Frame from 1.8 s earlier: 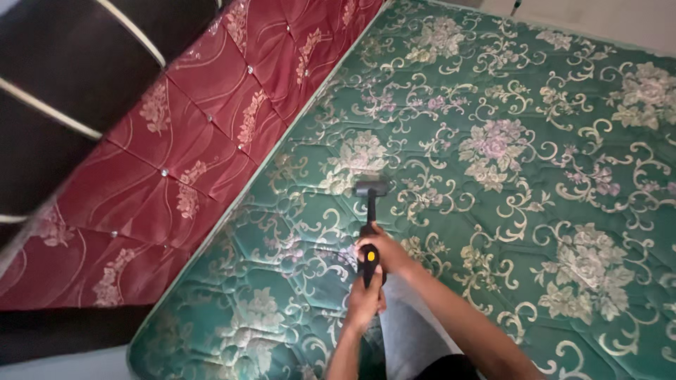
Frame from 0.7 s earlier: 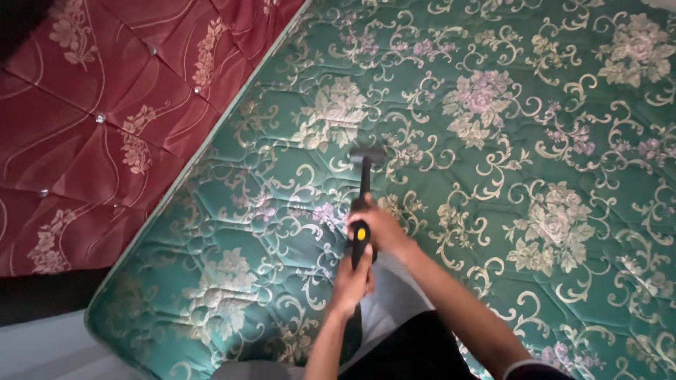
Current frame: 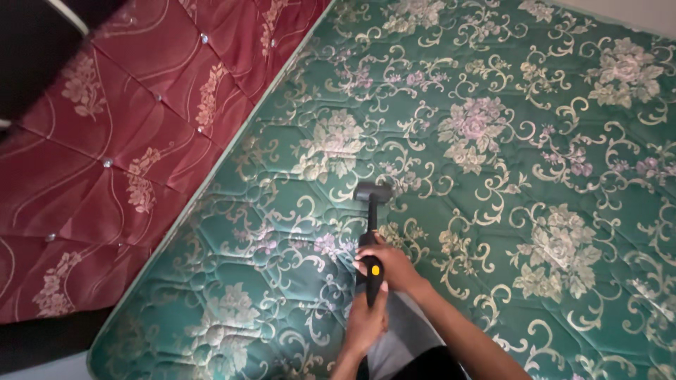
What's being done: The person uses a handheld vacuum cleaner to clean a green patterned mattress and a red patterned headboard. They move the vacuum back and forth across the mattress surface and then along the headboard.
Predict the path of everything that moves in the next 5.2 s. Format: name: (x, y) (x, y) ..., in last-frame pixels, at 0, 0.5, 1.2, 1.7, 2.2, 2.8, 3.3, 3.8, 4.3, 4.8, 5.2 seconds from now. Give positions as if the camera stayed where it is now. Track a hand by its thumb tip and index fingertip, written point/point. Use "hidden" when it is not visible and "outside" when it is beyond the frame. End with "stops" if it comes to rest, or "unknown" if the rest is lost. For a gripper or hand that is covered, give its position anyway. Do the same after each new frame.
black handheld vacuum cleaner: (373, 254) (373, 226) (366, 264) (367, 209) (352, 275) (352, 224) (346, 254) (339, 239) (332, 189) (332, 242) (326, 217)
left hand: (384, 285)/(382, 314) (383, 252)/(382, 275) (378, 298)/(377, 322) (379, 232)/(383, 255) (356, 301)/(359, 311) (362, 245)/(370, 268) (376, 299)/(368, 292) (364, 270)/(361, 276) (354, 207)/(351, 209) (353, 269)/(352, 269) (346, 240)/(348, 247)
right hand: (357, 266)/(360, 258) (362, 239)/(362, 230) (350, 280)/(354, 273) (355, 225)/(356, 217) (342, 292)/(340, 284) (339, 241)/(340, 236) (334, 273)/(333, 264) (330, 257)/(328, 250) (326, 206)/(323, 197) (325, 258)/(321, 248) (319, 232)/(315, 225)

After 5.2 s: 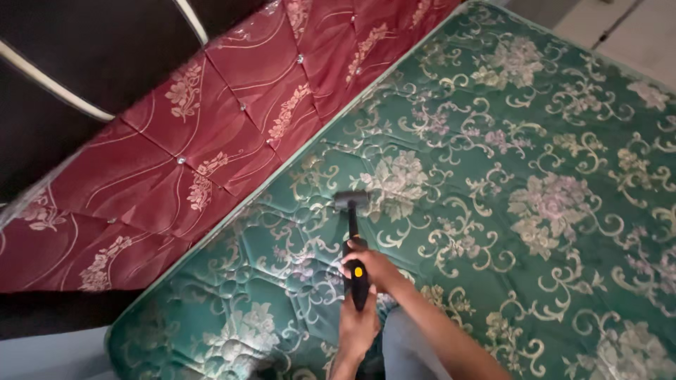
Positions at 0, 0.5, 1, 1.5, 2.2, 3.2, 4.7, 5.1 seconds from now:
black handheld vacuum cleaner: (357, 258) (355, 203) (345, 252) (334, 197) (326, 241) (322, 210) (300, 236) (298, 278)
left hand: (373, 289)/(373, 296) (373, 225)/(375, 235) (367, 295)/(362, 290) (352, 218)/(353, 227) (344, 268)/(347, 279) (340, 232)/(344, 242) (316, 256)/(320, 263) (318, 308)/(324, 315)
right hand: (346, 270)/(344, 262) (344, 218)/(344, 209) (333, 269)/(332, 257) (331, 214)/(327, 207) (322, 256)/(316, 249) (317, 227)/(316, 218) (299, 254)/(295, 244) (295, 302)/(292, 288)

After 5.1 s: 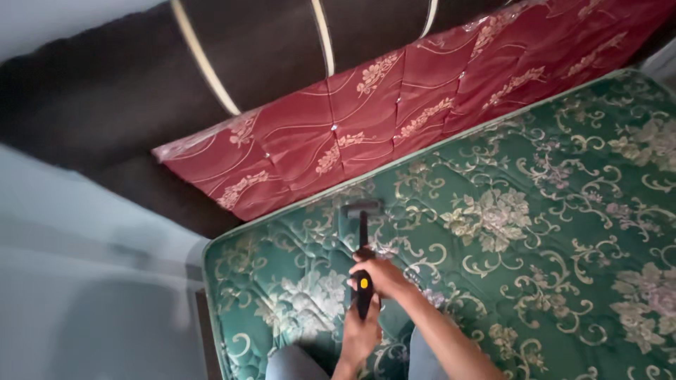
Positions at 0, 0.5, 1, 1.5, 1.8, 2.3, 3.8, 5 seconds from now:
black handheld vacuum cleaner: (363, 267) (363, 283) (359, 236) (350, 260) (345, 300) (337, 250) (317, 285) (297, 282)
left hand: (375, 299)/(377, 308) (380, 313)/(379, 324) (374, 257)/(375, 265) (363, 290)/(366, 298) (363, 343)/(361, 337) (355, 277)/(354, 282) (335, 312)/(334, 314) (315, 305)/(318, 309)
right hand: (352, 287)/(352, 274) (353, 301)/(353, 289) (351, 252)/(349, 243) (348, 278)/(342, 268) (335, 319)/(334, 310) (328, 265)/(326, 258) (309, 301)/(307, 292) (292, 297)/(290, 288)

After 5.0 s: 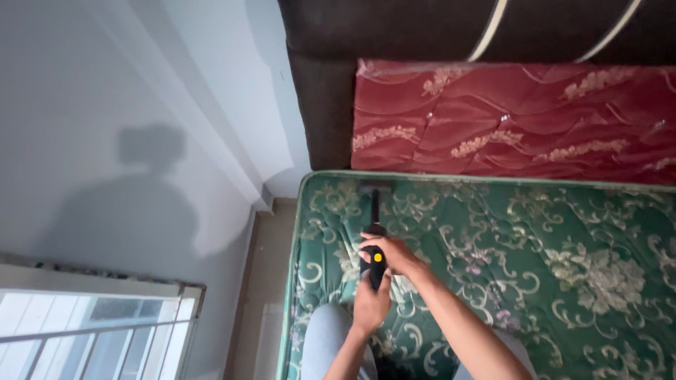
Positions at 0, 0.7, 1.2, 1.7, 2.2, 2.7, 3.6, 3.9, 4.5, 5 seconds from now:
black handheld vacuum cleaner: (375, 243) (354, 247) (348, 240) (356, 256) (346, 209) (341, 155) (313, 93) (309, 121) (307, 105) (339, 127)
left hand: (388, 271)/(383, 276) (371, 276)/(370, 285) (363, 270)/(361, 276) (374, 292)/(372, 299) (378, 267)/(373, 268) (370, 219)/(365, 223) (336, 151)/(341, 170) (332, 181)/(335, 198) (330, 165)/(334, 191) (347, 200)/(351, 202)
right hand: (363, 254)/(362, 246) (340, 262)/(339, 255) (337, 257)/(335, 247) (343, 273)/(342, 265) (329, 232)/(329, 221) (323, 179)/(323, 166) (298, 126)/(296, 111) (291, 153)/(294, 136) (290, 148)/(291, 106) (332, 156)/(334, 143)

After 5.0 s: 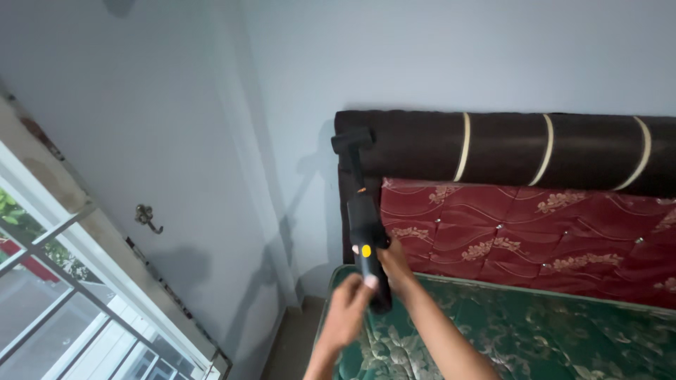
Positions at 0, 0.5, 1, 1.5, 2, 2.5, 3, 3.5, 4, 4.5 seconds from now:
black handheld vacuum cleaner: (365, 224) (362, 221) (364, 218) (369, 219) (368, 205) (381, 225) (378, 218) (394, 210) (415, 211) (426, 219)
left hand: (367, 278)/(370, 282) (356, 258)/(370, 223) (377, 232)/(377, 210) (390, 227)/(383, 209) (382, 216)/(383, 201) (397, 237)/(396, 222) (394, 230)/(392, 212) (412, 224)/(399, 199) (432, 227)/(419, 205) (441, 236)/(437, 213)
right hand: (359, 244)/(362, 236) (380, 272)/(377, 233) (389, 264)/(388, 259) (374, 264)/(380, 284) (370, 229)/(375, 262) (381, 258)/(384, 288) (376, 246)/(379, 277) (396, 237)/(391, 267) (419, 239)/(411, 269) (431, 248)/(422, 278)

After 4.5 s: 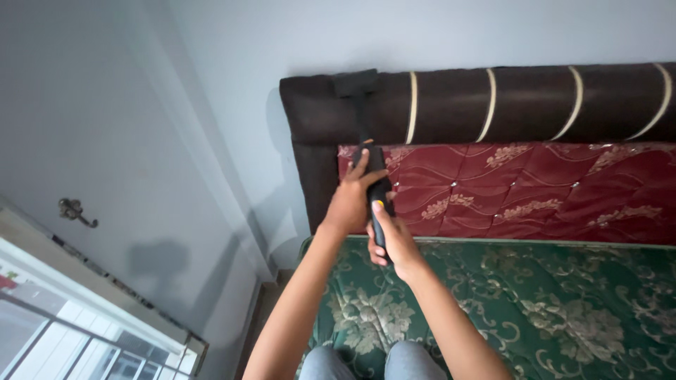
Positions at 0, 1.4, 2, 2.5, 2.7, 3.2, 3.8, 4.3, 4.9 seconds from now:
black handheld vacuum cleaner: (373, 177) (377, 156) (393, 207) (394, 164) (392, 154) (409, 190) (425, 163) (436, 206) (450, 166)
left hand: (389, 192)/(384, 170) (394, 170)/(387, 148) (411, 226)/(406, 202) (410, 181)/(403, 159) (409, 166)/(402, 148) (429, 211)/(426, 187) (423, 180)/(435, 158) (452, 225)/(450, 200) (464, 183)/(460, 161)
right hand: (379, 205)/(374, 235) (381, 177)/(374, 209) (402, 238)/(394, 268) (397, 187)/(390, 215) (398, 173)/(391, 201) (420, 222)/(410, 252) (431, 191)/(424, 216) (440, 244)/(432, 269) (451, 192)/(443, 219)

